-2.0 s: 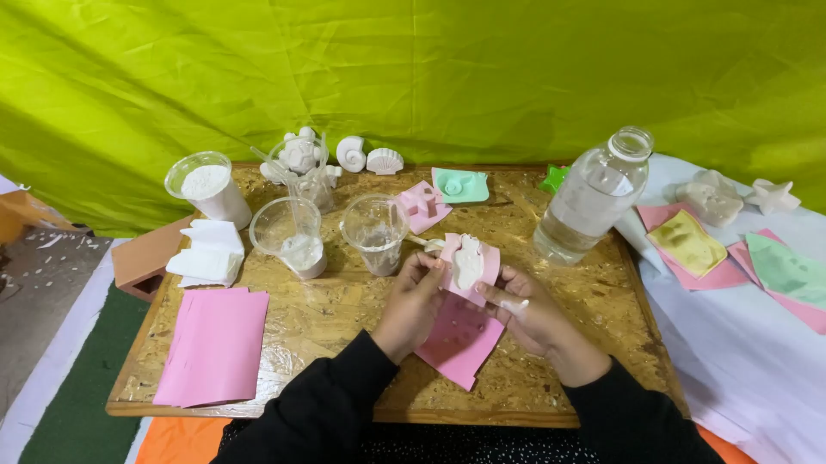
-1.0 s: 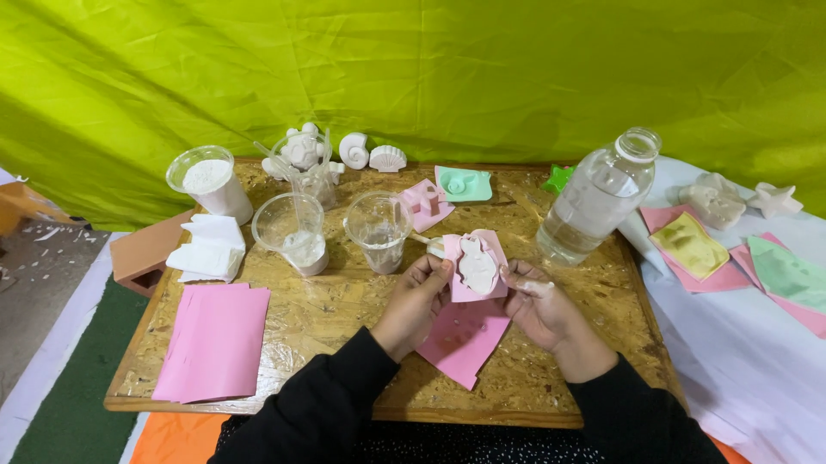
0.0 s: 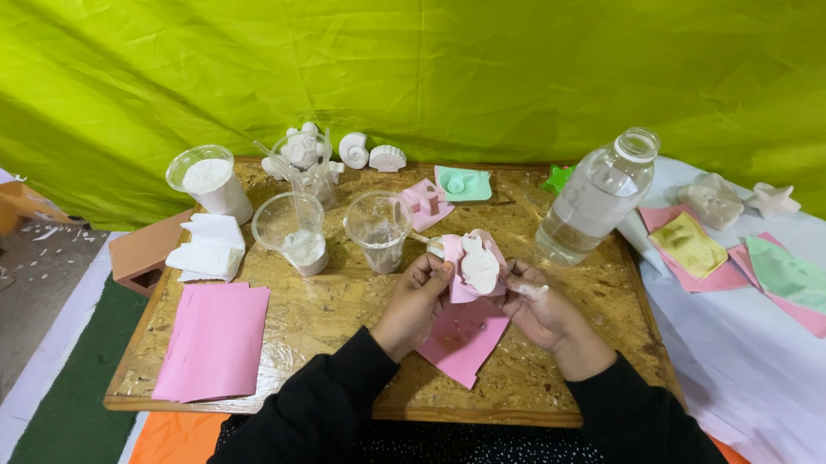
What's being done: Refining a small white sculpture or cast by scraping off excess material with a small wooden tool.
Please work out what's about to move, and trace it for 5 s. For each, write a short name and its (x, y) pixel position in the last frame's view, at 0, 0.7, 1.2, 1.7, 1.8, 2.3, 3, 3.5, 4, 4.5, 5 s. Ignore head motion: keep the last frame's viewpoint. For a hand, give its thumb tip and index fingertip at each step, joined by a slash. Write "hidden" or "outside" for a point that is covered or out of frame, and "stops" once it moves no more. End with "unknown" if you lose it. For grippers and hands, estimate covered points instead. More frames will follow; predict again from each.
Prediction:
white plaster fish cast: (479, 266) (479, 267) (479, 272) (474, 281) (474, 280) (476, 281) (477, 284) (469, 271) (477, 264) (478, 270) (478, 273)
pink silicone fish mold: (474, 266) (471, 267) (473, 269) (469, 270) (469, 270) (471, 271) (456, 279) stops
left hand: (448, 263)/(447, 277) (446, 260)/(445, 275) (457, 265)/(448, 278) (475, 282)/(446, 256) (473, 283)/(445, 259) (475, 282)/(442, 257) (476, 291)/(449, 259) (461, 273)/(443, 256) (459, 269)/(449, 273) stops
right hand: (499, 267)/(502, 276) (496, 274)/(498, 273) (495, 266)/(486, 271) (490, 266)/(485, 269) (491, 268)/(486, 272) (492, 265)/(487, 271) (507, 258)/(488, 256) (476, 284)/(493, 251) (474, 287)/(487, 260) (479, 277)/(486, 260) (480, 274)/(482, 264)

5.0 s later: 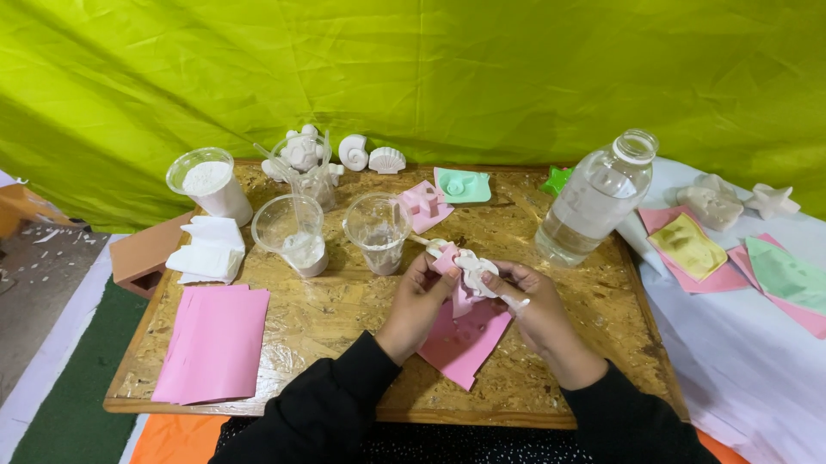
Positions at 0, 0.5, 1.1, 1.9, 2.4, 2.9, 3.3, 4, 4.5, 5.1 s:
white plaster fish cast: (478, 273) (475, 274) (474, 278) (483, 277) (487, 285) (488, 303) (496, 292) (479, 270) (466, 260) (466, 266)
pink silicone fish mold: (456, 276) (454, 278) (447, 279) (445, 277) (450, 285) (469, 278) (479, 290) stops
stained pink paper sheet: (463, 342) (463, 342) (455, 328) (455, 331) (455, 331) (450, 336) (437, 310) (438, 321) stops
left hand: (455, 267)/(447, 274) (454, 268)/(443, 274) (445, 263)/(439, 264) (442, 257)/(435, 264) (460, 276)/(448, 266) (458, 273)/(455, 237) (476, 340)/(475, 256) (460, 285)/(463, 251) (448, 275)/(449, 243) (455, 279)/(453, 248)
right hand: (479, 275)/(482, 265) (477, 276)/(477, 267) (477, 283)/(479, 267) (491, 282)/(495, 267) (498, 293)/(506, 281) (498, 317)/(493, 320) (502, 309)/(495, 311) (486, 289)/(520, 257) (529, 272)/(513, 259) (502, 287)/(504, 275)

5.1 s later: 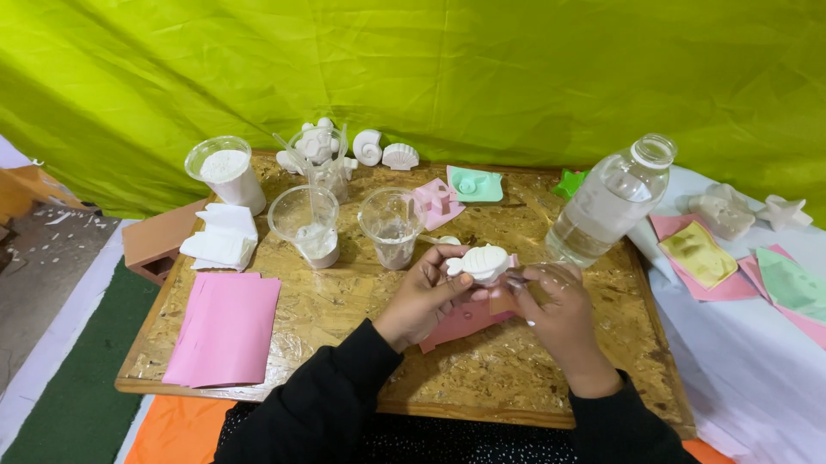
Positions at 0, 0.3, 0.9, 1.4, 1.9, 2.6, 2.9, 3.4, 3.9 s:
white plaster fish cast: (481, 264) (493, 289) (479, 286) (480, 301) (481, 295) (465, 266) (466, 277) (466, 285) (467, 284)
small wooden stick: (436, 241) (436, 241) (436, 241) (439, 242) (466, 194) (517, 252) (506, 258) (474, 274) (475, 271)
left hand: (470, 276)/(468, 246) (483, 303)/(491, 252) (472, 292)/(481, 271) (482, 304)/(488, 285) (479, 296)/(486, 280) (455, 261)/(476, 261) (453, 263)/(485, 271) (458, 266)/(481, 297) (460, 270)/(474, 299)
right hand: (515, 287)/(518, 275) (510, 292)/(501, 268) (483, 198)/(475, 190) (442, 250)/(449, 242) (479, 209)/(477, 198) (504, 267)/(498, 253) (506, 274)/(504, 256) (483, 289)/(479, 283) (486, 284)/(478, 281)

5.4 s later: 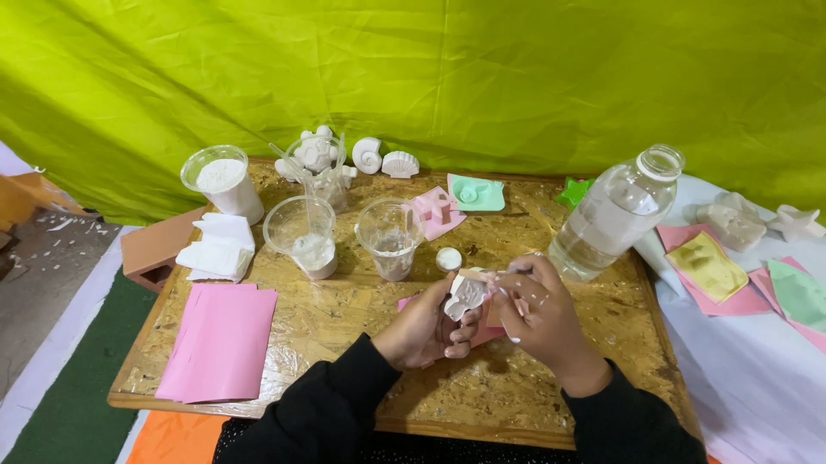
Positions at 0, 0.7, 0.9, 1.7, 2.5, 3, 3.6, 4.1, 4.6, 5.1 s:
small wooden stick: (487, 277) (477, 289) (479, 285) (478, 289) (491, 273) (487, 289) (488, 292) (510, 271) (500, 278) (498, 280)
left hand: (457, 271)/(475, 302) (457, 276)/(475, 305) (459, 274)/(478, 303) (462, 276)/(480, 302) (449, 277)/(455, 263) (473, 306)/(480, 261) (476, 306)/(488, 261) (462, 296)/(477, 262) (458, 289)/(497, 275) (453, 286)/(493, 270)
right hand: (500, 286)/(497, 286) (491, 297)/(485, 297) (492, 293)/(487, 292) (490, 296)/(486, 295) (496, 280)/(502, 279) (491, 294)/(496, 291) (493, 299)/(494, 295) (509, 279)/(512, 274) (508, 283)/(509, 281) (504, 286)/(505, 286)

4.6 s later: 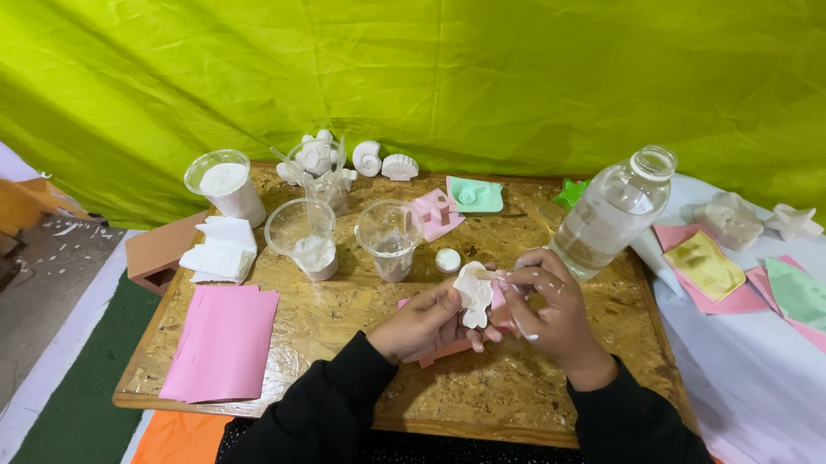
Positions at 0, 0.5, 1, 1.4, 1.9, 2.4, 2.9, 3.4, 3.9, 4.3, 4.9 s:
white plaster fish cast: (474, 293) (471, 289) (471, 289) (470, 290) (471, 296) (474, 299) (462, 279) (452, 274) (452, 278) stops
small wooden stick: (498, 277) (496, 279) (500, 272) (495, 278) (500, 272) (514, 266) (503, 279) (477, 288) stops
left hand: (456, 288)/(495, 274) (452, 285)/(491, 270) (452, 286)/(489, 272) (452, 283)/(494, 282) (452, 290)/(491, 299) (452, 286)/(489, 318) (464, 302)/(451, 253) (474, 297)/(452, 257) stops
right hand: (506, 281)/(506, 280) (502, 285)/(503, 285) (505, 279)/(507, 277) (501, 286)/(502, 285) (511, 278)/(511, 276) (526, 272)/(524, 268) (508, 288)/(508, 282) (491, 302)/(487, 294) (488, 305)/(485, 298) (490, 300)/(486, 295) (486, 300)/(484, 287)

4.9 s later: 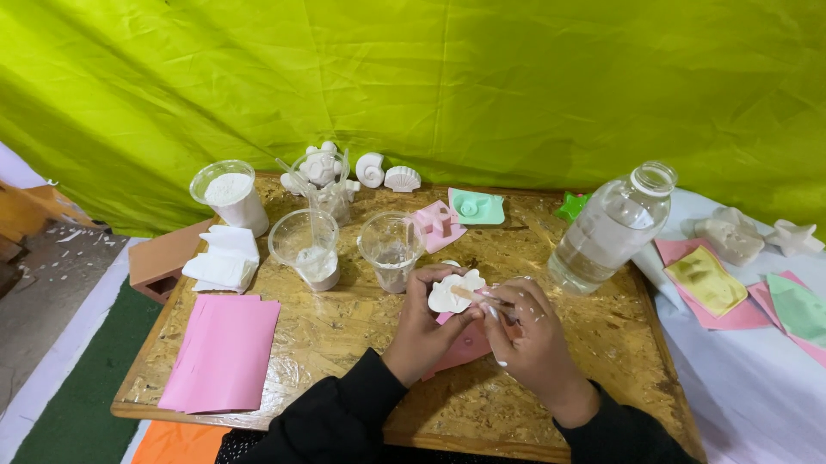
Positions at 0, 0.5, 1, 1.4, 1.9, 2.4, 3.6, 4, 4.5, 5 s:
white plaster fish cast: (456, 291) (457, 295) (456, 291) (455, 293) (456, 291) (456, 292) (456, 285) (464, 298) (473, 293) (465, 277)
small wooden stick: (479, 298) (482, 295) (478, 299) (474, 301) (475, 297) (476, 297) (509, 273) (494, 290) (518, 267) (528, 266)
left hand: (478, 312)/(452, 274) (477, 314)/(452, 278) (477, 312)/(452, 274) (476, 312)/(453, 274) (477, 311)/(452, 273) (477, 310)/(452, 276) (445, 287)/(454, 269) (434, 271)/(469, 273) (468, 294)/(483, 284) (449, 285)/(468, 287)
right hand: (486, 310)/(485, 297) (490, 307)/(495, 304) (489, 311)/(492, 308) (489, 314)/(492, 314) (488, 313)/(490, 308) (491, 311)/(491, 309) (514, 285)/(522, 284) (475, 327)/(491, 277) (496, 295)/(515, 265) (544, 263)/(523, 254)

